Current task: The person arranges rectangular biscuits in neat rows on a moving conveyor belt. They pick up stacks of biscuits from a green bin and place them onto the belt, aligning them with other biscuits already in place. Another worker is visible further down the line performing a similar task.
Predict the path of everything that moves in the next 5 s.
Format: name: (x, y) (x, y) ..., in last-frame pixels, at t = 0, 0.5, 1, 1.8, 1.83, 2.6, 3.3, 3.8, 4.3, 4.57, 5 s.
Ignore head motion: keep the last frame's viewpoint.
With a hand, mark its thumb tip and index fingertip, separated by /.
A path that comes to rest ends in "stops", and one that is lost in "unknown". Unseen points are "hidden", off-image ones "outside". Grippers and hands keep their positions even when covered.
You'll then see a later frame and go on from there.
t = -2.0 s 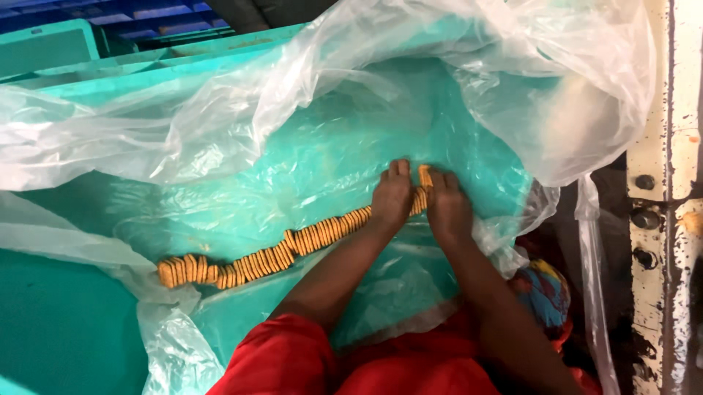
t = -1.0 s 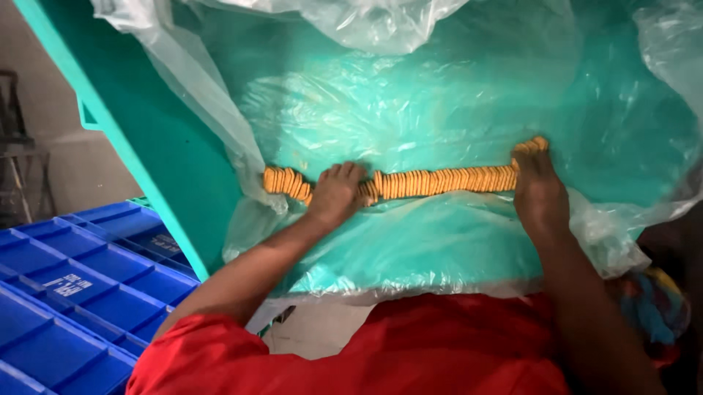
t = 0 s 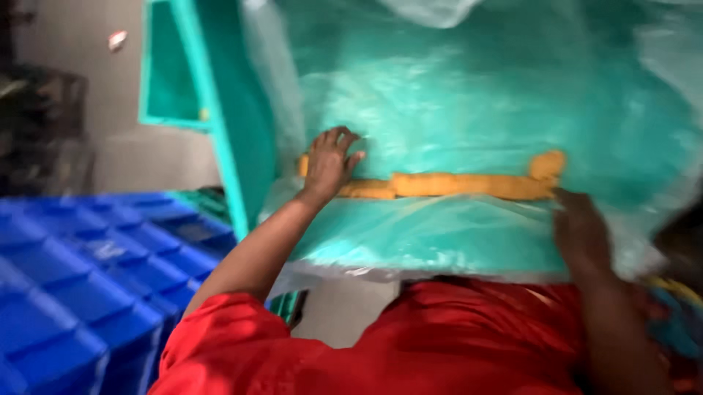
long row of biscuits: (428, 185) (420, 181) (428, 179) (433, 178) (433, 178) (432, 178) (431, 175) (429, 170) (429, 170) (430, 173) (429, 179)
left hand: (356, 161)/(352, 144) (333, 204)/(331, 170) (347, 188)/(344, 161) (360, 196)/(362, 171) (360, 192)/(362, 168) (383, 191)/(379, 167) (381, 177)/(376, 159) (370, 190)/(374, 174) (380, 178)/(387, 161) (364, 182)/(376, 164) (330, 190)/(325, 173)
right hand: (561, 215)/(559, 192) (548, 204)/(548, 182) (551, 203)/(551, 181) (552, 206)/(553, 185) (552, 206)/(553, 185) (552, 208)/(553, 188) (553, 207)/(553, 186) (435, 230)/(418, 223) (438, 227)/(427, 216) (441, 230)/(434, 216) (464, 240)/(459, 224)

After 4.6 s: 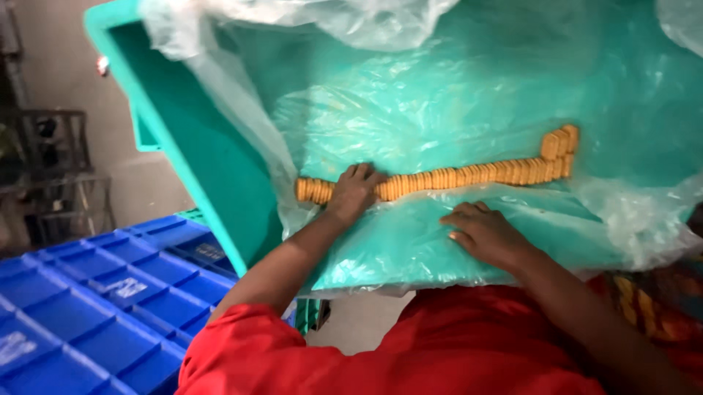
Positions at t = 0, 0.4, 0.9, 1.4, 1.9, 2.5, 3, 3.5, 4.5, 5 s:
long row of biscuits: (434, 179) (436, 178) (549, 210) stops
small bunch of biscuits: (560, 142) (560, 142) (567, 144) (568, 158) (568, 158) (574, 143) (568, 148) (568, 148) hidden hidden
left hand: (367, 192)/(376, 172) (334, 201)/(326, 184) (551, 144)/(555, 127) (404, 124)/(391, 112) (315, 184)/(315, 180) (570, 149)/(556, 122) (349, 133)/(346, 119) (372, 180)/(370, 170) outside outside
right hand: (454, 237)/(445, 222) (479, 248)/(472, 229) (594, 311)/(592, 286) (608, 300)/(607, 277) (632, 342)/(637, 316) outside/(674, 375) (659, 333)/(648, 319) outside outside outside

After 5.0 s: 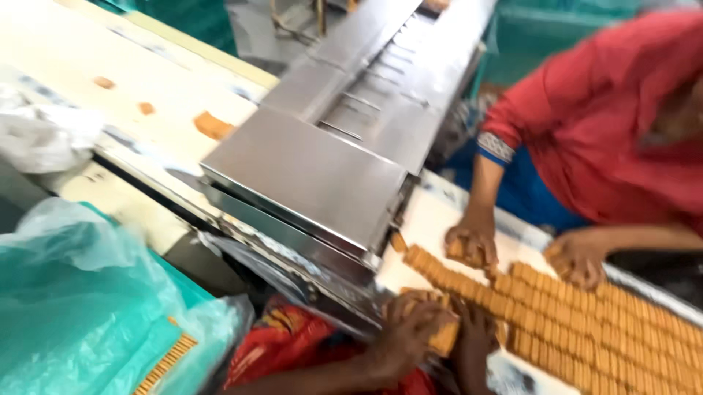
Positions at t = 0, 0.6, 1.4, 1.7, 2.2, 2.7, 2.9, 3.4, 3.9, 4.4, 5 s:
stack of biscuits: (442, 324) (342, 102) hidden hidden hidden hidden hidden hidden hidden hidden hidden
small bunch of biscuits: hidden hidden (412, 284) (440, 296) (457, 300) hidden hidden hidden hidden hidden hidden
stack of biscuits: hidden hidden (524, 331) (524, 331) (524, 331) (479, 314) (468, 309) (464, 308) (453, 302) (425, 240) (359, 81)
left hand: (432, 325)/(453, 309) (338, 124)/(340, 102) (393, 307)/(405, 270) (413, 303)/(440, 278) (440, 313)/(449, 282) (441, 315)/(450, 278) (424, 305)/(435, 272) (419, 300)/(441, 271) (425, 316)/(445, 289) (404, 249)/(430, 220) (371, 120)/(374, 103)
right hand: (456, 322)/(455, 293) (362, 94)/(362, 70) (418, 307)/(426, 284) (442, 316)/(443, 289) (470, 336)/(473, 304) (511, 344)/(517, 318) (483, 342)/(502, 315) (464, 332)/(485, 304) (447, 329)/(461, 299) (448, 274)/(469, 248) (377, 77)/(381, 59)

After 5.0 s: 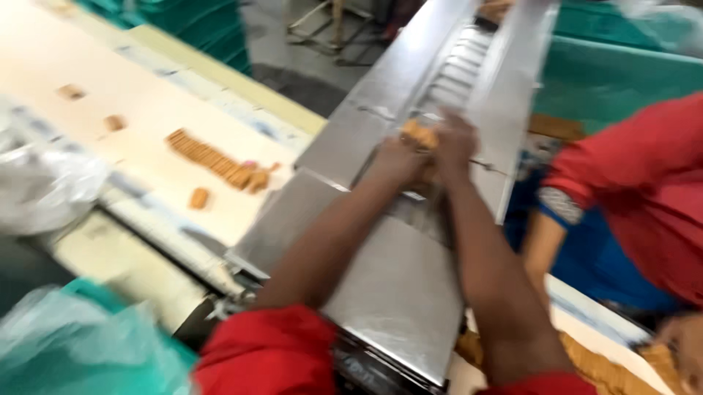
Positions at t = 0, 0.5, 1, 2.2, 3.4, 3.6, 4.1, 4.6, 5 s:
stack of biscuits: (420, 148) (363, 128) hidden hidden hidden hidden hidden hidden hidden
leaning row of biscuits: (211, 158) (210, 156) (242, 158) hidden outside outside stops
left hand: (424, 185)/(426, 163) (167, 148)/(149, 136) (192, 124)/(188, 115) outside outside outside outside/(476, 389) outside/(520, 391) outside/(500, 379)
right hand: (433, 135)/(438, 115) (308, 226)/(300, 193) (242, 185)/(242, 141) (85, 340)/(46, 299) outside/(127, 394) outside outside outside outside

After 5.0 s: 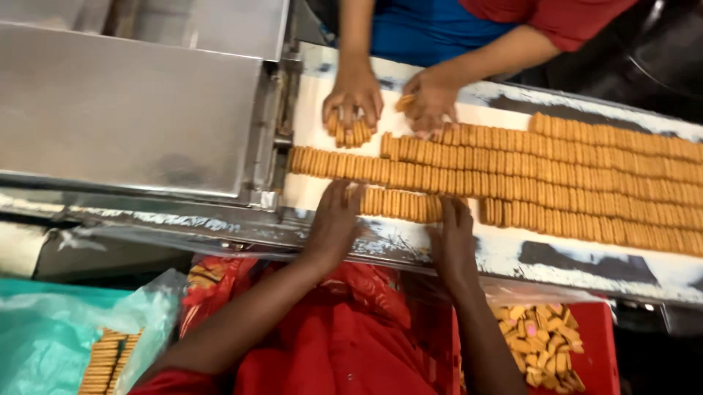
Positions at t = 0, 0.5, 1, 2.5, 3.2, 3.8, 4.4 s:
stack of biscuits: (401, 205) (358, 194) outside hidden hidden hidden hidden
stack of biscuits: hidden hidden hidden (398, 181) (380, 193) (128, 53) outside
left hand: (365, 228)/(364, 183) (339, 190)/(338, 148) (130, 49)/outside (383, 202)/(377, 167) (366, 207)/(362, 174) (135, 90)/(89, 36) (195, 9)/outside
right hand: (428, 226)/(437, 195) (383, 205)/(393, 167) outside (402, 204)/(422, 169) (395, 215)/(395, 183) (184, 29)/outside (243, 59)/(244, 31)

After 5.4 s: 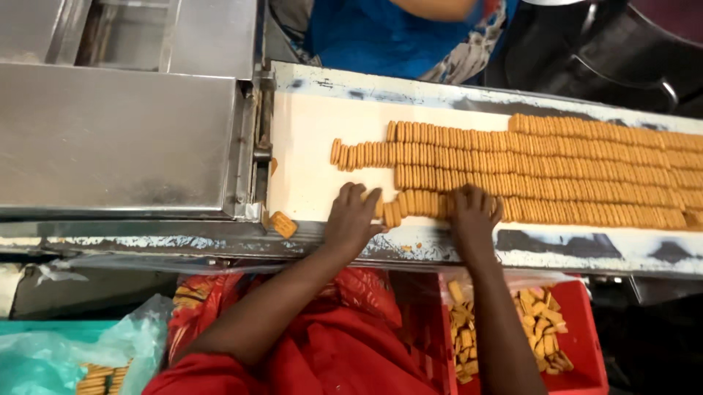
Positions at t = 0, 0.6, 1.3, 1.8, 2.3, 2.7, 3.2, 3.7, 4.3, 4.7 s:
stack of biscuits: (421, 204) (361, 214) (32, 23) outside hidden hidden hidden hidden hidden hidden
single rectangular biscuit: hidden hidden hidden (300, 198) (359, 193) hidden hidden hidden hidden hidden
stack of biscuits: hidden hidden hidden (419, 197) (475, 206) (464, 210) (375, 217) (84, 80) outside outside
left hand: (381, 231)/(373, 187) (363, 219)/(367, 187) (90, 71)/(54, 23) (229, 112)/(220, 70) (362, 210)/(362, 190) (415, 231)/(410, 193) (368, 230)/(367, 197) (116, 120)/(67, 68) (166, 36)/outside (368, 224)/(349, 200)
right hand: (455, 216)/(449, 189) (379, 222)/(387, 192) (124, 17)/outside (226, 216)/(236, 167) (473, 230)/(483, 202) (486, 228)/(495, 200) (388, 230)/(395, 201) (175, 75)/(163, 31) (207, 150)/(213, 103) (416, 212)/(426, 188)

